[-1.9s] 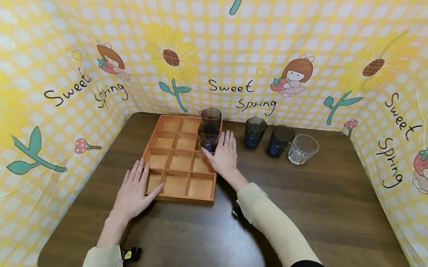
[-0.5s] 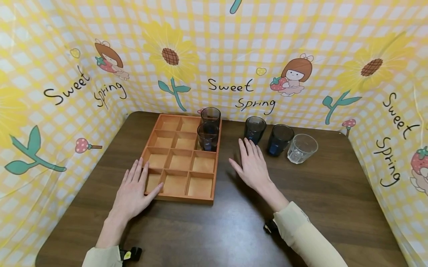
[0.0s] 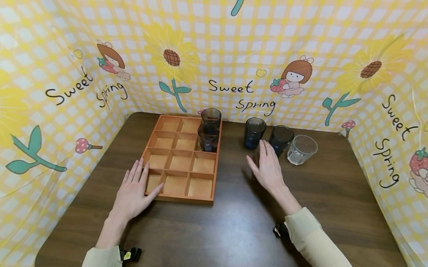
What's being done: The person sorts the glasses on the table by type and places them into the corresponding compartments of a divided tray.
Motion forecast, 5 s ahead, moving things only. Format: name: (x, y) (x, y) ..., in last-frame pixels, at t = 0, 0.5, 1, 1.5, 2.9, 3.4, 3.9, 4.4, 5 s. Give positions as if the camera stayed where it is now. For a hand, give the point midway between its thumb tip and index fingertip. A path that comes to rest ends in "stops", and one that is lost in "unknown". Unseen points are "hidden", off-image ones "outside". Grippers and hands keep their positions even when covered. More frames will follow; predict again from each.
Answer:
dark tinted glass: (254, 133) (254, 133) (254, 133) (255, 132) (249, 133) (245, 137) (242, 140) (238, 146) (235, 148)
right hand: (246, 148) (250, 145) (248, 142) (246, 136) (240, 136) (238, 137) (234, 141) (229, 145) (227, 148)

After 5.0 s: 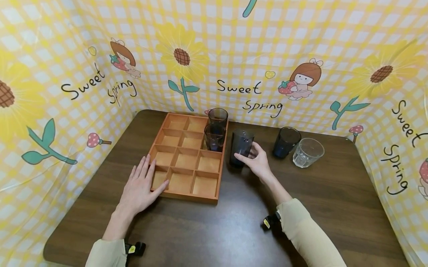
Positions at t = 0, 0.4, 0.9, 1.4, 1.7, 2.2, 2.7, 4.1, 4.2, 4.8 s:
dark tinted glass: (241, 148) (238, 149) (234, 150) (228, 149) (222, 147) (218, 149) (215, 151) (210, 156) stops
right hand: (233, 148) (230, 149) (226, 149) (220, 147) (214, 147) (210, 149) (207, 153) (205, 159) stops

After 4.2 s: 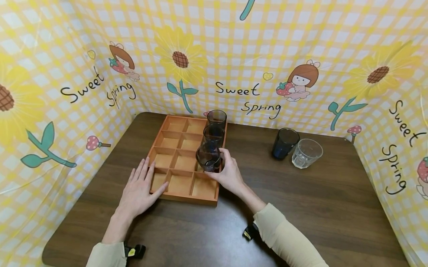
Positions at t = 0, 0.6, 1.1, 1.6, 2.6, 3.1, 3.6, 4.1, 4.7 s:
right hand: (203, 161) (204, 162) (204, 161) (205, 161) (218, 158) (234, 155) (258, 153) (273, 156) (276, 154)

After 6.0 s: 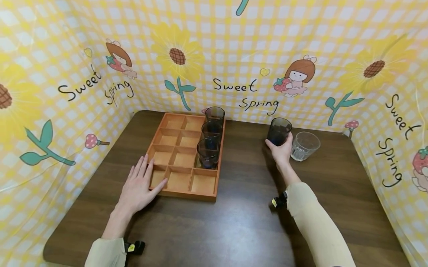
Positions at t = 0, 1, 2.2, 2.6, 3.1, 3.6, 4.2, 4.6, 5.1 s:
dark tinted glass: (279, 133) (267, 139) (251, 155) (242, 160) (229, 164) (221, 168) (214, 171) (211, 174) (205, 176)
right hand: (269, 134) (259, 139) (244, 154) (235, 159) (222, 162) (213, 166) (205, 170) (202, 174) (199, 177)

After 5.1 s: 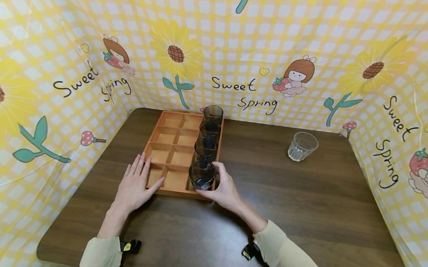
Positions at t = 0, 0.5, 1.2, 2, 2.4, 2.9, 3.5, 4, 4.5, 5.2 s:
right hand: (196, 177) (196, 176) (197, 176) (200, 176) (204, 178) (224, 174) (255, 170) (279, 172) (295, 169) (298, 158)

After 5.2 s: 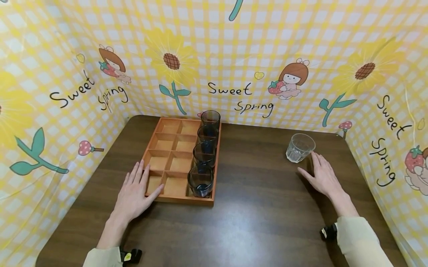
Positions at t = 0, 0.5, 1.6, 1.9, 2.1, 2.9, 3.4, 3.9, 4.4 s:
clear faceted glass: (300, 148) (300, 148) (300, 147) (298, 146) (296, 144) (275, 142) (258, 140) (243, 132) (230, 122)
right hand: (296, 159) (295, 153) (294, 146) (292, 145) (290, 143) (271, 137) (254, 135) (240, 125) (227, 114)

